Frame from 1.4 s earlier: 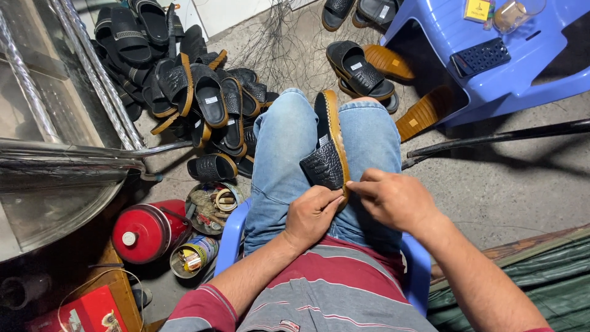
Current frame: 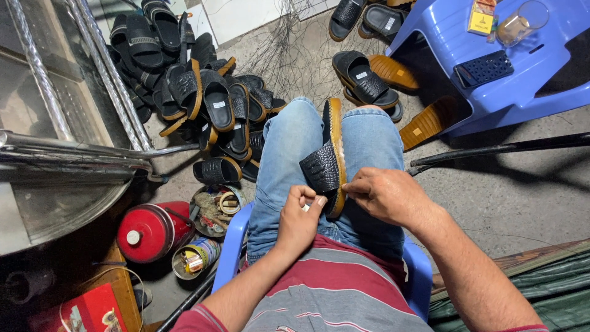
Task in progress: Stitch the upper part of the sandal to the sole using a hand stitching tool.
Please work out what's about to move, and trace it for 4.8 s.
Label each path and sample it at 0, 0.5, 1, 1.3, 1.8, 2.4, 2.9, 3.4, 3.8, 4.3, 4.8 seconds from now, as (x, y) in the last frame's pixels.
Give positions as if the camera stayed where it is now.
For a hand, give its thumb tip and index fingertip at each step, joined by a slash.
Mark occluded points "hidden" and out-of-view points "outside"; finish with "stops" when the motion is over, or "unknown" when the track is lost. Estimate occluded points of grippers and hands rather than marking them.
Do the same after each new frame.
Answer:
stitching awl with pale handle: (350, 191) (351, 191) (353, 192) (354, 194) (376, 197) (400, 217) (382, 198) (342, 200) (587, 166) (356, 184) (377, 195)
left hand: (322, 200)/(316, 194) (334, 205)/(339, 195) (330, 199)/(320, 201) (329, 199)/(332, 193) (323, 189)/(327, 182) (335, 208)/(328, 199) (335, 209)/(328, 200) (329, 200)/(320, 191) (319, 197)/(325, 199) (325, 208)/(332, 206) (328, 211)/(327, 197)
right hand: (352, 196)/(347, 194) (352, 199)/(346, 194) (351, 196)/(348, 194) (362, 207)/(349, 196) (356, 200)/(355, 189) (388, 223)/(397, 218) (363, 198)/(365, 201) (341, 202)/(334, 194) outside (348, 187)/(353, 182) (360, 196)/(355, 191)

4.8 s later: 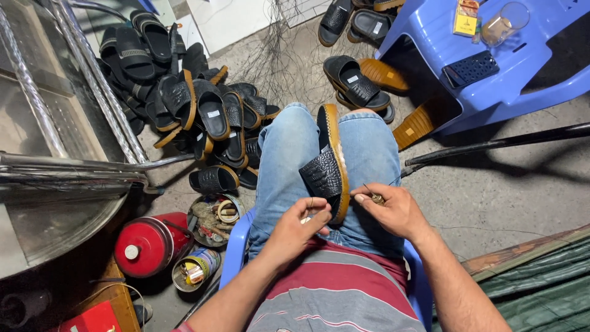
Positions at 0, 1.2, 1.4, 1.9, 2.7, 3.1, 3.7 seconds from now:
black sandal with tan sole: (329, 164) (393, 75) outside stops
stitching awl with pale handle: (375, 197) (421, 66) (461, 41) (369, 88) (375, 87) (375, 79) (372, 78)
dark smartphone: (471, 69) (471, 69) (471, 69) (471, 69) (478, 82) (486, 76) (485, 76)
left hand: (329, 216)/(327, 202) (276, 129)/(285, 138) (300, 117)/(295, 100) (372, 95)/(361, 92) (378, 92)/(371, 97) (379, 85)/(372, 88) (376, 83)/(370, 86)
right hand: (359, 200)/(354, 194) (418, 56)/(411, 78) (444, 32)/(437, 49) (380, 70)/(367, 66) (461, 79)/(502, 83) (468, 76)/(505, 78) (470, 75)/(506, 72)

